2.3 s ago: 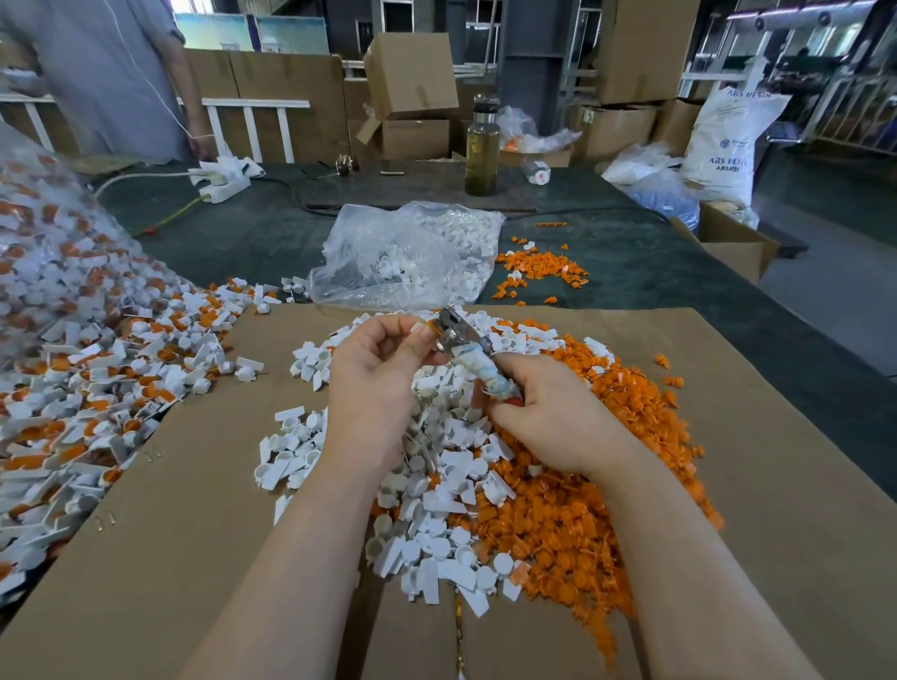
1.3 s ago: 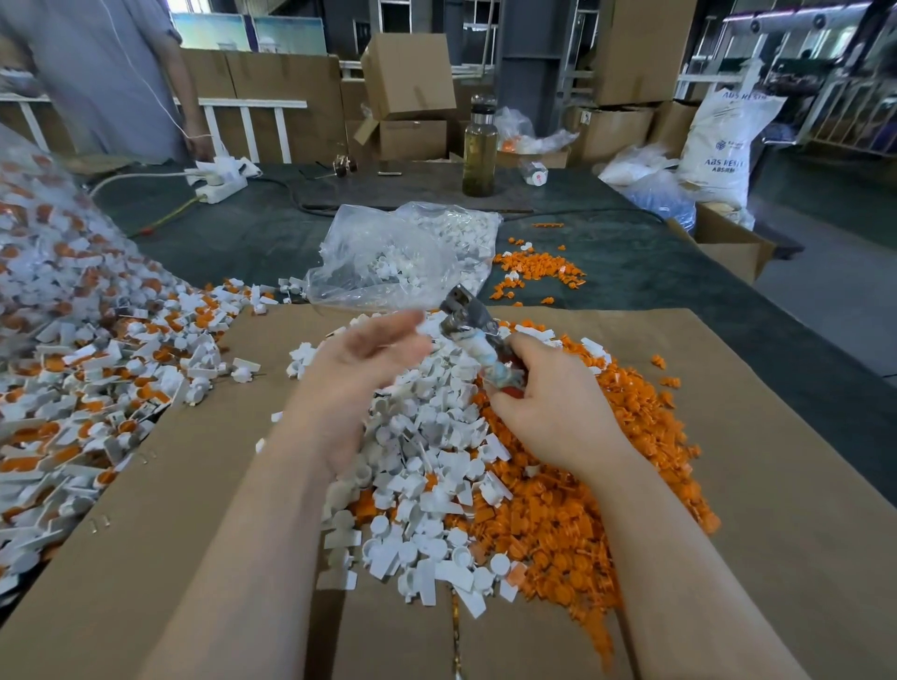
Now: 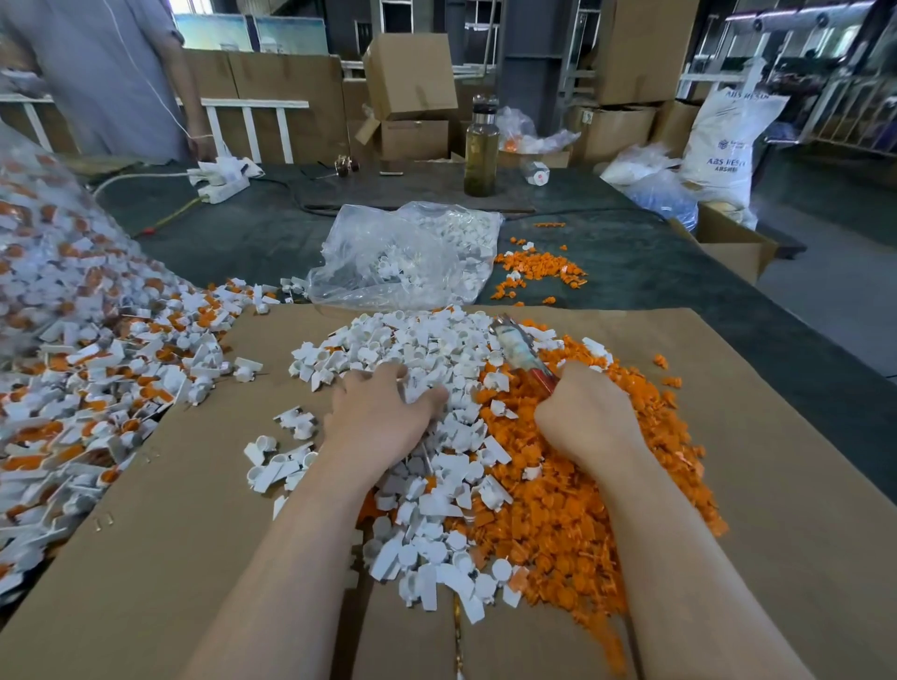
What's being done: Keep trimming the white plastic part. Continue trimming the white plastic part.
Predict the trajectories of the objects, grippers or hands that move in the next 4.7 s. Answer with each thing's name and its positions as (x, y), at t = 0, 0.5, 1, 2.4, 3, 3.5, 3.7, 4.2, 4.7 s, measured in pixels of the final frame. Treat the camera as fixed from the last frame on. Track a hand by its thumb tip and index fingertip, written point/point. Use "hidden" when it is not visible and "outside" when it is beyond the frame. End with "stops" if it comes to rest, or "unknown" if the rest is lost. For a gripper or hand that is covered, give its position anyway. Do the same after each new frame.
red-handled taped pliers: (521, 352) (525, 304) (479, 318) (529, 282) (529, 281) (534, 278) (533, 277) (528, 276) (500, 286)
left hand: (444, 382)/(404, 366) (457, 398)/(451, 368) (473, 372)/(485, 359) (486, 380)/(458, 351) (468, 427)/(462, 423) (432, 361)/(446, 334) (435, 358)/(457, 344) (445, 339)/(445, 348) (459, 348)/(455, 339)
right hand: (554, 402)/(555, 388) (510, 364)/(514, 360) (486, 374)/(483, 363) (481, 345)/(503, 333) (496, 338)/(517, 333) (497, 335)/(518, 332) (496, 337)/(517, 333) (489, 338)/(513, 329) (481, 344)/(502, 318)

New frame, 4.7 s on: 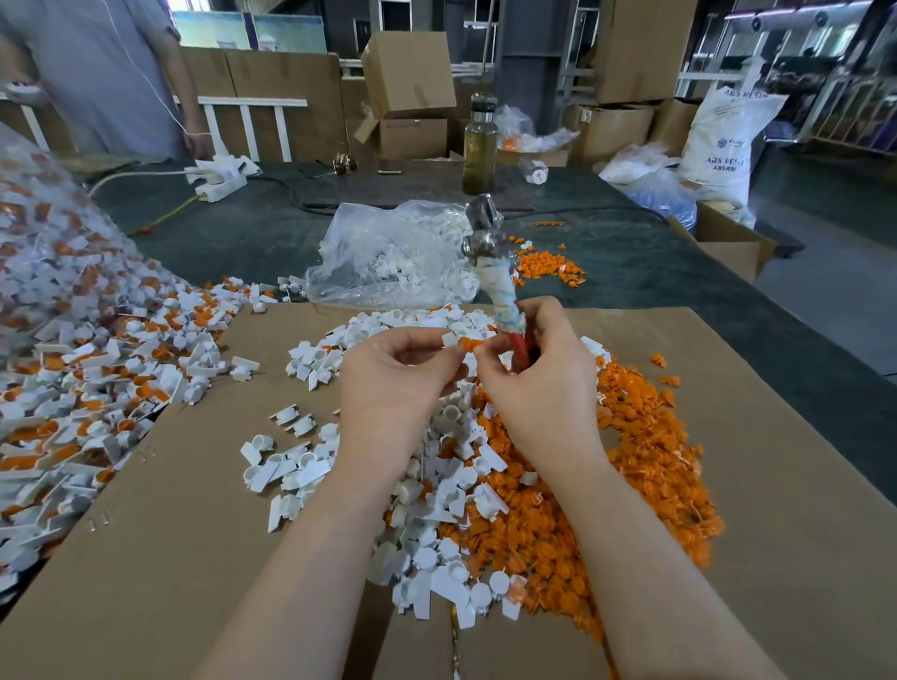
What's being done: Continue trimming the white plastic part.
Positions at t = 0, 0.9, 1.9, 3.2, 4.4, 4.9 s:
red-handled taped pliers: (498, 285) (492, 281) (465, 345) (489, 292) (454, 350) (475, 332)
small white plastic part: (450, 339) (458, 342) (389, 315) (455, 340) (388, 318) (312, 322)
small orange plastic cap: (469, 344) (473, 344) (405, 311) (468, 339) (403, 316) (314, 315)
left hand: (457, 347)/(452, 338) (474, 341)/(468, 333) (404, 319)/(399, 312) (468, 337)/(462, 335) (400, 325)/(394, 319) (321, 326)/(319, 322)
right hand: (478, 343)/(500, 317) (484, 343)/(490, 323) (470, 408)/(486, 383) (473, 334)/(483, 353) (469, 391)/(473, 403) (485, 374)/(492, 385)

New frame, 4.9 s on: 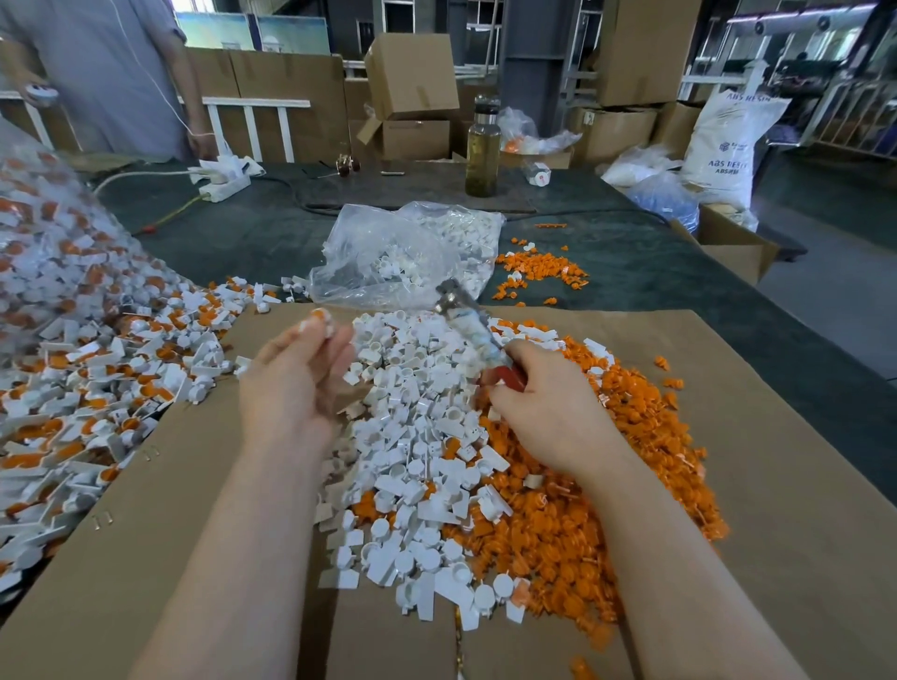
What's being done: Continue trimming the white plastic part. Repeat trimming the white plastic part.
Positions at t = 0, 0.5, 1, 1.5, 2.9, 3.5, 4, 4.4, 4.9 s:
red-handled taped pliers: (479, 334) (539, 331) (509, 357) (506, 350) (513, 289) (503, 292) (496, 294) (490, 292) (501, 294)
small white plastic part: hidden hidden hidden (415, 384) (460, 358) (477, 348) (469, 342) (468, 341) (441, 335)
small orange plastic cap: hidden hidden hidden hidden (483, 339) (480, 333) (480, 335) (479, 335) (455, 332)
left hand: (325, 326)/(323, 322) (218, 346)/(221, 339) (425, 372)/(404, 364) (415, 380)/(415, 376) (458, 350)/(446, 349) (478, 348)/(474, 347) (475, 345)/(468, 346) (475, 341)/(466, 345) (450, 331)/(442, 339)
right hand: (489, 375)/(496, 387) (556, 371)/(562, 383) (520, 384)/(535, 390) (522, 378)/(531, 383) (487, 334)/(492, 337) (487, 337)/(497, 328) (486, 337)/(493, 322) (483, 338)/(489, 318) (485, 356)/(480, 346)

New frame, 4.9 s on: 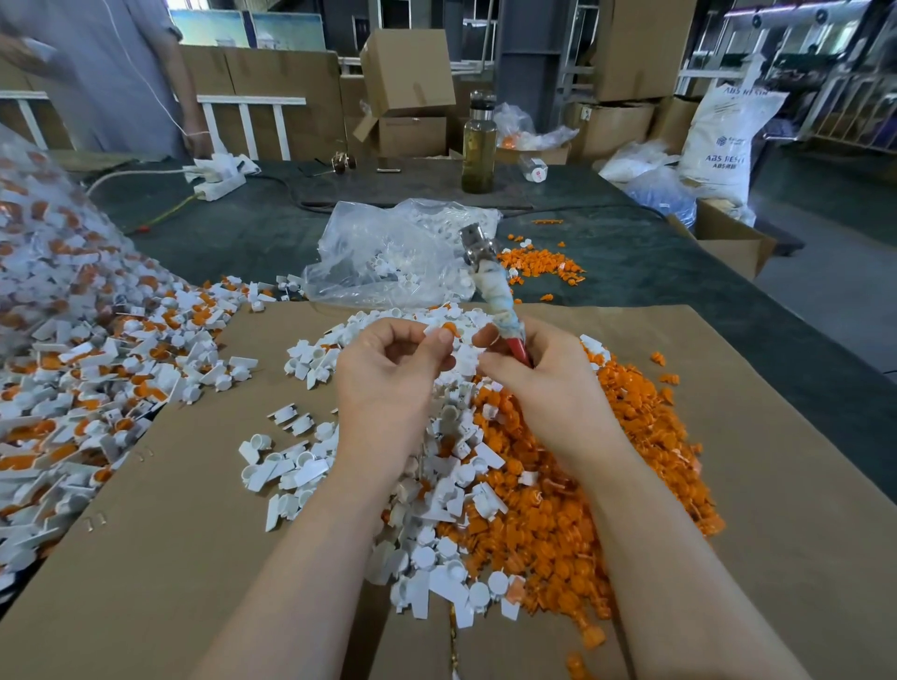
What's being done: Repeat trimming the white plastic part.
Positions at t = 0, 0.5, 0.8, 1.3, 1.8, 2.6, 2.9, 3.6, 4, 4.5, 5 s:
red-handled taped pliers: (495, 290) (478, 339) (472, 345) (471, 345) (466, 356) (458, 356) (458, 348) (536, 331) (509, 361) (502, 365) (498, 367)
small white plastic part: (435, 332) (401, 318) (399, 318) (399, 317) (401, 317) (393, 320) (372, 316) hidden hidden hidden hidden
small orange plastic cap: (448, 329) (418, 314) (416, 315) (416, 315) (416, 316) (409, 317) (386, 309) hidden hidden hidden hidden
small white plastic part: hidden hidden hidden hidden hidden hidden hidden hidden hidden (428, 380) (426, 357)
left hand: (444, 328)/(436, 336) (411, 318)/(410, 326) (408, 318)/(410, 323) (409, 321)/(408, 323) (409, 320)/(409, 324) (404, 327)/(403, 328) (379, 319)/(382, 320) (224, 325)/(225, 324) (421, 374)/(434, 338) (427, 375)/(436, 369) (427, 350)/(429, 367)
right hand: (480, 353)/(474, 343) (475, 401)/(478, 385) (474, 405)/(478, 391) (469, 412)/(472, 383) (482, 419)/(471, 379) (479, 394)/(481, 407) (477, 387)/(488, 396) (548, 372)/(553, 382) (528, 393)/(536, 393) (525, 396)/(533, 391) (519, 399)/(527, 393)

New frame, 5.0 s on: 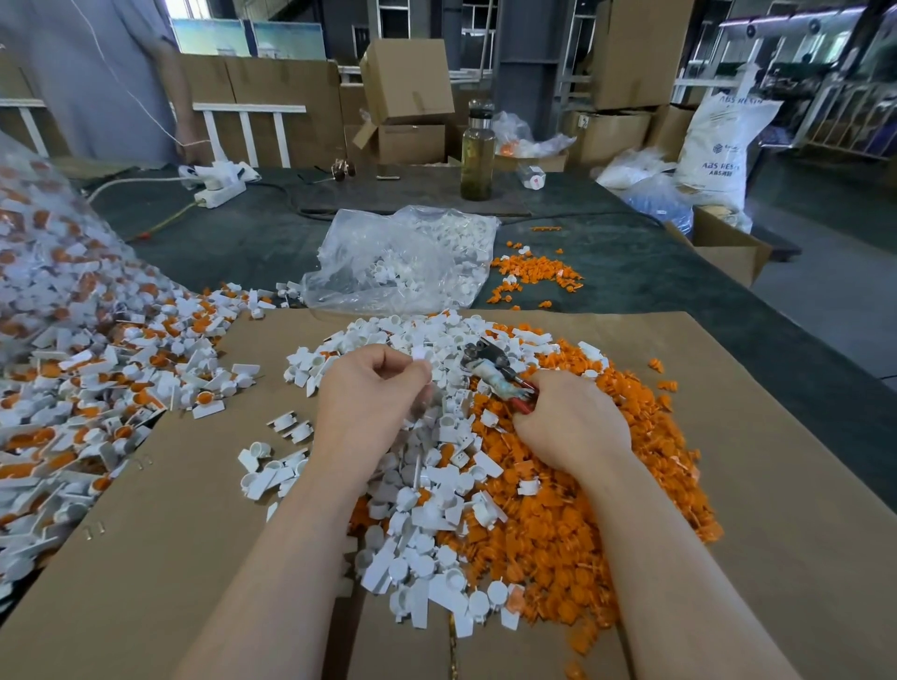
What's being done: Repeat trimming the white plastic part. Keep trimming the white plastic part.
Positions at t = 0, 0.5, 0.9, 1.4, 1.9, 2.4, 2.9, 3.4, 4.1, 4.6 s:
red-handled taped pliers: (496, 374) (494, 376) (494, 372) (521, 309) (496, 315) (500, 308) (485, 312) (490, 310) (480, 313) (479, 322)
small white plastic part: (425, 365) (420, 360) (427, 359) (448, 361) (461, 361) (448, 357) (456, 350) (462, 355) (456, 353) (421, 339)
small orange plastic cap: hidden hidden hidden hidden (473, 361) (471, 357) (470, 353) (472, 355) (473, 353) (439, 337)
left hand: (426, 358)/(428, 375) (427, 366)/(416, 359) (432, 363)/(430, 347) (458, 365)/(456, 349) (467, 362)/(472, 355) (457, 359)/(444, 336) (467, 351)/(461, 348) (473, 360)/(474, 351) (468, 356)/(463, 350) (434, 343)/(429, 338)
right hand: (518, 406)/(525, 400) (516, 405)/(526, 404) (514, 400)/(524, 400) (511, 350)/(501, 374) (483, 359)/(485, 370) (480, 354)/(488, 358) (476, 352)/(485, 338) (475, 356)/(485, 352) (475, 361)/(472, 350) (473, 376)/(476, 375)

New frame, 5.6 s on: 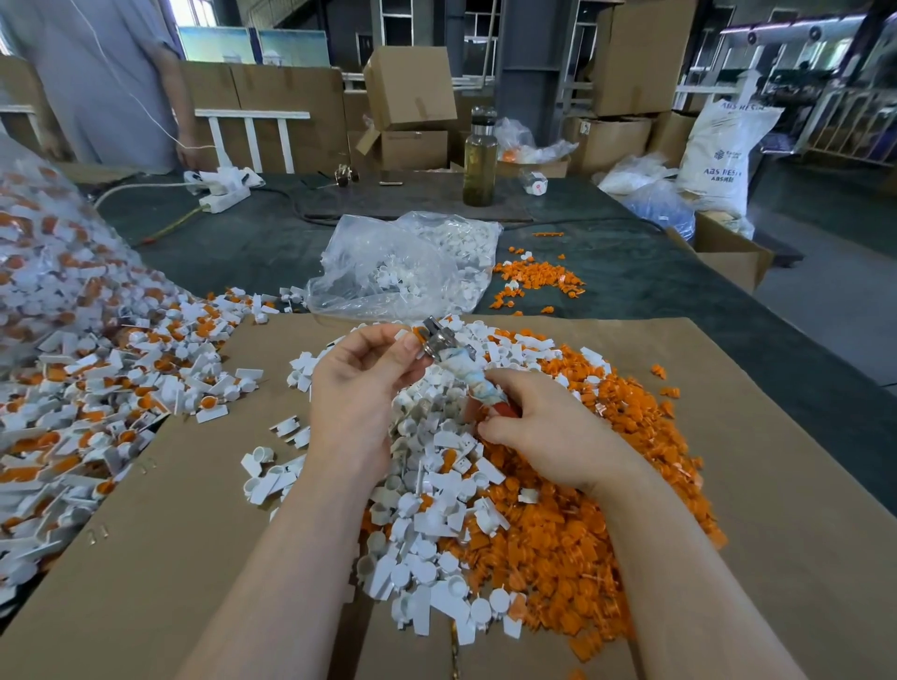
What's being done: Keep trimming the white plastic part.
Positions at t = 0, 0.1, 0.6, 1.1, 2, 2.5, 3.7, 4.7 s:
red-handled taped pliers: (465, 369) (465, 369) (459, 366) (513, 345) (495, 379) (499, 379) (516, 309) (507, 310)
small white plastic part: hidden hidden hidden hidden hidden (432, 386) (447, 358) (462, 351)
left hand: (413, 340)/(410, 336) (413, 340)/(410, 336) (408, 337)/(403, 333) (227, 378)/(234, 366) (440, 394)/(442, 381) (438, 381)/(439, 384) (459, 373)/(443, 350) (474, 362)/(465, 359)
right hand: (470, 417)/(471, 413) (476, 413)/(470, 415) (469, 407)/(470, 410) (522, 376)/(531, 389) (511, 406)/(519, 405) (515, 404)/(528, 406) (493, 349)/(493, 344) (481, 344)/(493, 341)

